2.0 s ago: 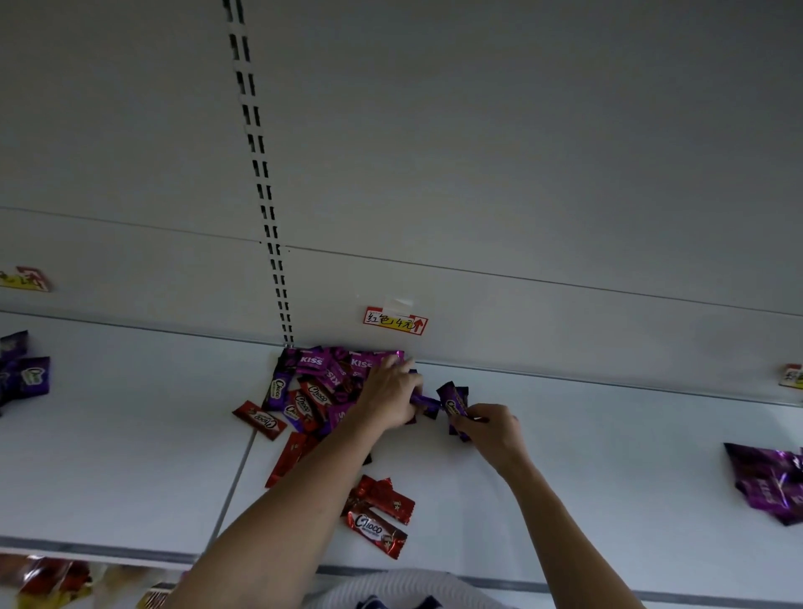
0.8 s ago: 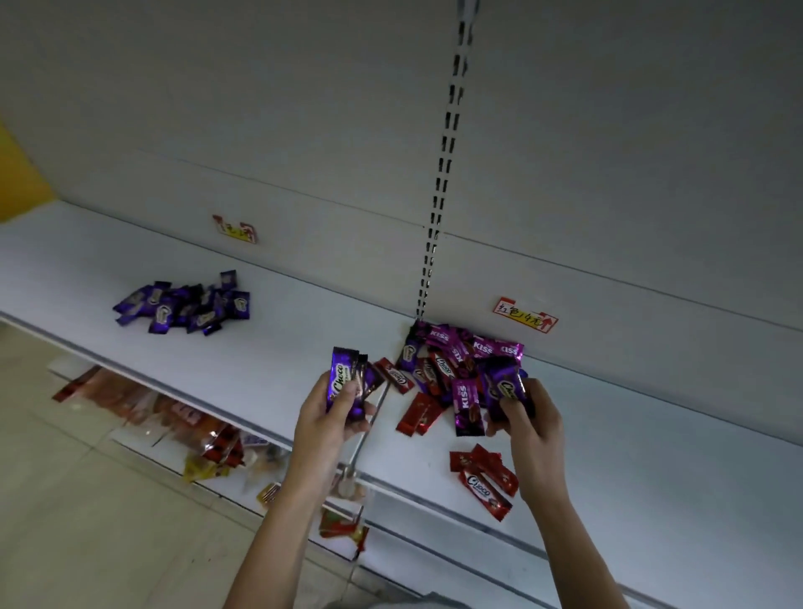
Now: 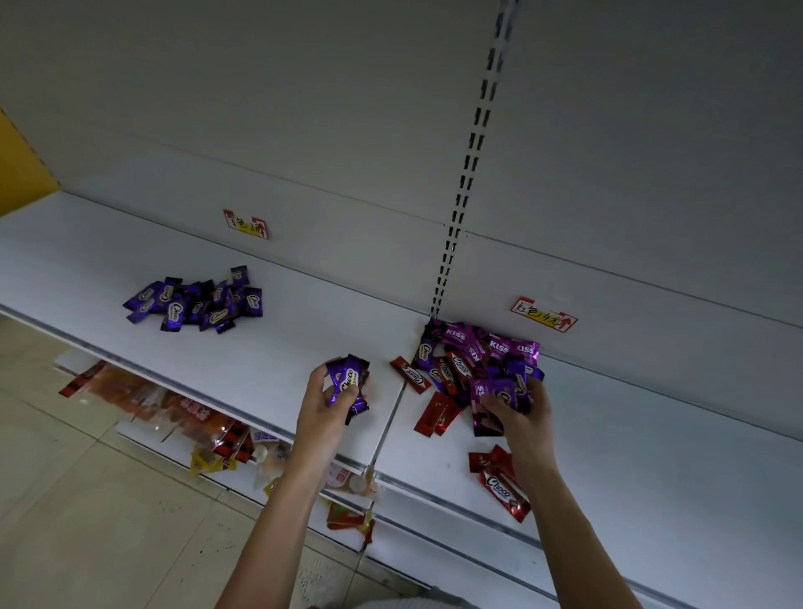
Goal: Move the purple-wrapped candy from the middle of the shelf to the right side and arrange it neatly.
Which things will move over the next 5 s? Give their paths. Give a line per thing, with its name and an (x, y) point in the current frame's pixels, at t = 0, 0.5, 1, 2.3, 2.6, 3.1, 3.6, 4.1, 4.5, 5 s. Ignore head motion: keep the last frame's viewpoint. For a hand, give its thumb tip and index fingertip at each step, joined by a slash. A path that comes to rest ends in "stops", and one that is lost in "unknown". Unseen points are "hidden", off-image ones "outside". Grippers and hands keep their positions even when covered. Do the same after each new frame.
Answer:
bunch of purple Choco candies: (346, 384) (335, 376) (75, 451) (47, 273) (118, 263) (118, 276) (118, 276) hidden hidden hidden
bunch of purple Choco candies: (508, 392) (494, 385) (325, 395) (192, 280) (210, 285) (219, 297) (219, 297) (219, 297) (219, 297) hidden
left hand: (355, 385)/(347, 359) (345, 380)/(338, 341) (98, 445)/(79, 407) (49, 277)/(51, 263) (123, 269)/(119, 265) (110, 277)/(122, 257) (49, 257)/(63, 234) (108, 323)/(117, 297) (216, 431)/(239, 402) (341, 395)/(358, 372)
right hand: (482, 394)/(505, 374) (477, 385)/(484, 363) (312, 409)/(312, 388) (172, 284)/(189, 271) (194, 287)/(212, 279) (196, 303)/(218, 280) (157, 355)/(185, 335) (148, 558)/(174, 540) outside outside

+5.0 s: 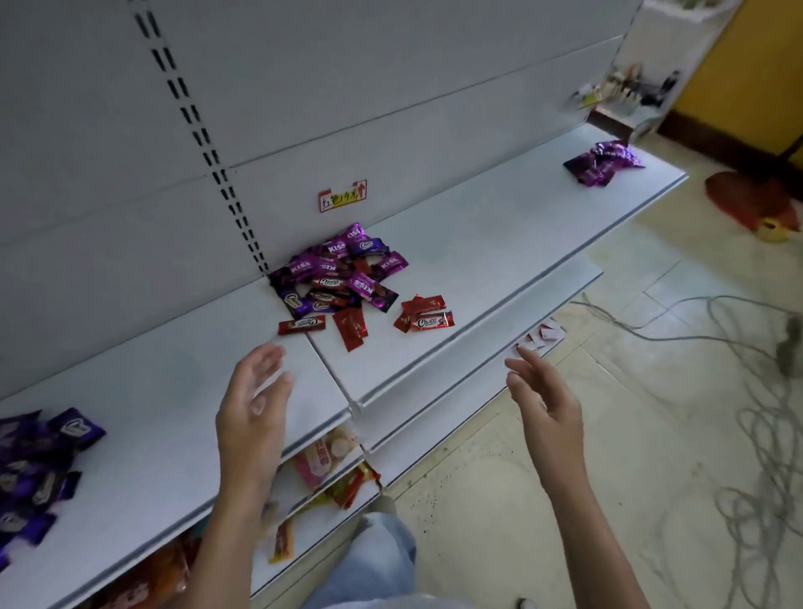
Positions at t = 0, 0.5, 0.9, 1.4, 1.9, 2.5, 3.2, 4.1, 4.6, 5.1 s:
bunch of magenta KISS candies: hidden hidden hidden hidden (304, 273) (298, 272) (300, 283) (344, 301) (442, 249) (558, 208)
bunch of magenta KISS candies: hidden (394, 258) (394, 258) (392, 272) (362, 235) (362, 232) (372, 227) (492, 222) (636, 251) (790, 252)
left hand: (289, 370)/(282, 341) (307, 288)/(299, 270) (379, 298)/(374, 280) (363, 284)/(356, 287) (312, 279)/(309, 284) (310, 277)/(307, 277) (295, 275)/(301, 265) (356, 298)/(357, 298) (454, 255)/(461, 263) (565, 214)/(572, 219)
right hand: (511, 373)/(516, 345) (470, 265)/(469, 245) (406, 264)/(392, 250) (391, 281)/(387, 266) (359, 249)/(347, 228) (363, 247)/(361, 239) (360, 256)/(362, 227) (479, 244)/(459, 206) (609, 270)/(612, 229) (760, 270)/(774, 235)

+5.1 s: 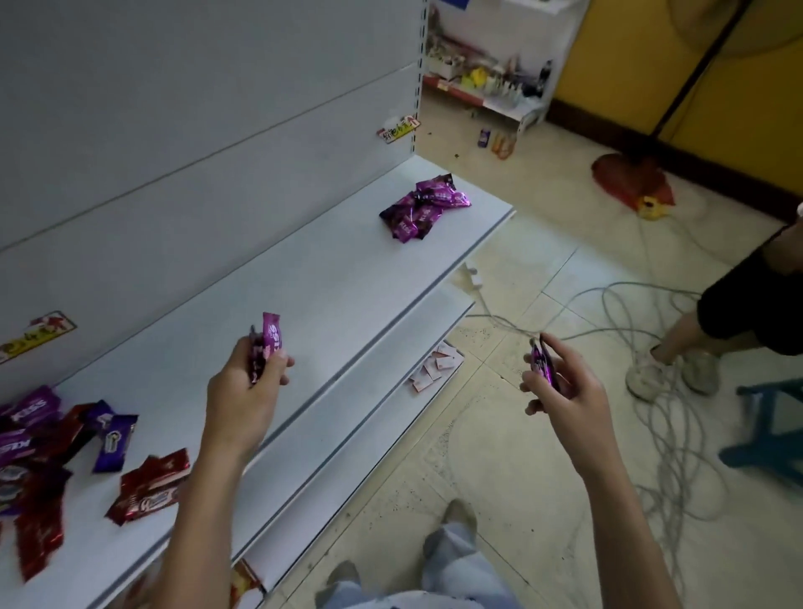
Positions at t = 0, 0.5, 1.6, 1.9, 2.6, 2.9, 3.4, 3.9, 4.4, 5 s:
bunch of magenta KISS candies: (266, 343) (410, 267) (402, 193) (400, 196) hidden hidden hidden hidden hidden hidden
bunch of magenta KISS candies: (542, 364) (616, 284) (423, 174) (422, 172) hidden hidden hidden hidden hidden hidden
left hand: (280, 346)/(289, 352) (420, 270)/(422, 275) (418, 193)/(389, 190) (408, 202)/(389, 192) (449, 372)/(443, 356) outside outside unknown
right hand: (526, 375)/(535, 331) (601, 293)/(608, 261) (429, 182)/(413, 165) (429, 179)/(410, 165) (433, 226)/(406, 208) (420, 333)/(383, 318) (238, 605)/outside outside outside outside

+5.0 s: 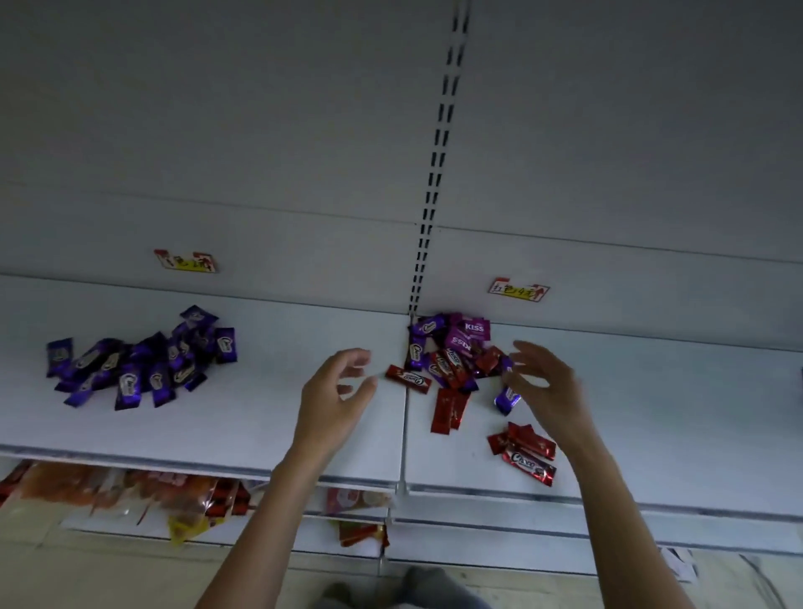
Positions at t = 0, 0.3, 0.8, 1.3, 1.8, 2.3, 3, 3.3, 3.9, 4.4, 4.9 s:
bunch of red Choco candies: (524, 452) (524, 451) (503, 432) (481, 431) stops
bunch of purple Choco candies: (417, 350) (417, 350) (417, 350) (417, 350) (417, 360) (424, 367) (423, 377) (419, 379) (420, 347) (218, 428) outside
bunch of purple Choco candies: (507, 394) (507, 394) (507, 394) (508, 388) (509, 382) (509, 377) (514, 394) (511, 410) (519, 390) (434, 379) (146, 448)
left hand: (374, 377)/(376, 356) (456, 413)/(437, 394) (457, 411)/(451, 388) (456, 385)/(453, 351) (432, 376)/(408, 346) (430, 368)/(422, 369) (415, 385)/(405, 386) (424, 388)/(405, 352) (416, 352)/(414, 347) (230, 434)/(231, 410) outside
right hand: (504, 376)/(508, 344) (521, 462)/(524, 412) (507, 437)/(502, 410) (482, 391)/(492, 352) (498, 387)/(523, 364) (501, 372)/(507, 386) (493, 363)/(502, 388) (494, 372)/(492, 384) (504, 396)/(504, 386) (428, 384)/(422, 357) (145, 459)/(134, 430)

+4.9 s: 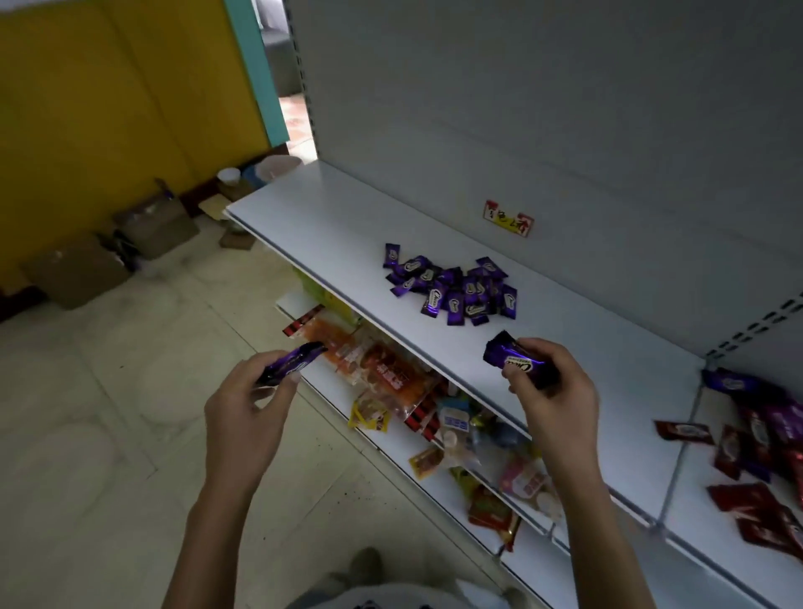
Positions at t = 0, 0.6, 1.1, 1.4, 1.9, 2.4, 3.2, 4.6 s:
bunch of purple Choco candies: (290, 364) (296, 269) (388, 250) (403, 248) (405, 249) (405, 249) hidden hidden
bunch of purple Choco candies: (519, 360) (447, 283) (477, 274) (479, 270) (457, 255) hidden hidden hidden
left hand: (296, 371)/(298, 354) (300, 281)/(295, 269) (389, 251)/(389, 246) (400, 262)/(400, 250) (394, 212)/(400, 193) (493, 296)/(511, 281) (741, 481)/(758, 454) (801, 459)/(778, 432)
right hand: (506, 367)/(513, 342) (437, 283)/(443, 268) (470, 275)/(476, 267) (477, 273)/(488, 266) (507, 270)/(527, 256) (690, 575)/(751, 570) outside outside

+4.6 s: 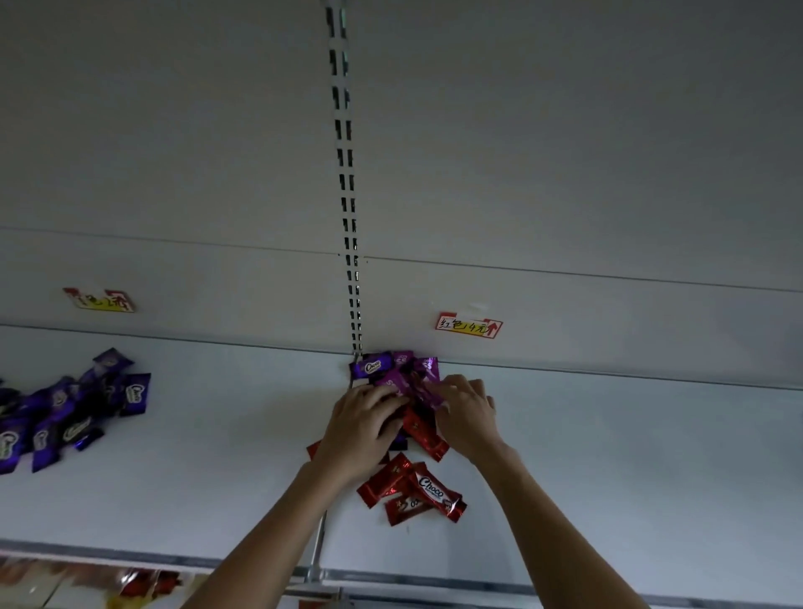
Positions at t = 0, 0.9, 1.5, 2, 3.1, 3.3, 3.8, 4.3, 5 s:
bunch of magenta KISS candies: (393, 383) (396, 373) (394, 387) (389, 379) (369, 375) (351, 381) (306, 368) (379, 415) outside
bunch of magenta KISS candies: (428, 393) (430, 409) (432, 374) (431, 385) (441, 385) (429, 387) (475, 394) (616, 585) outside
left hand: (403, 417)/(406, 394) (405, 389)/(403, 355) (403, 415)/(403, 357) (398, 394)/(394, 368) (386, 375)/(384, 386) (358, 371)/(361, 383) (317, 375)/(317, 370) (385, 433)/(380, 403) outside
right hand: (437, 398)/(426, 375) (420, 420)/(444, 392) (438, 387)/(424, 355) (442, 401)/(439, 386) (440, 387)/(440, 394) (426, 394)/(433, 367) (471, 410)/(466, 410) (582, 571)/(598, 515) outside

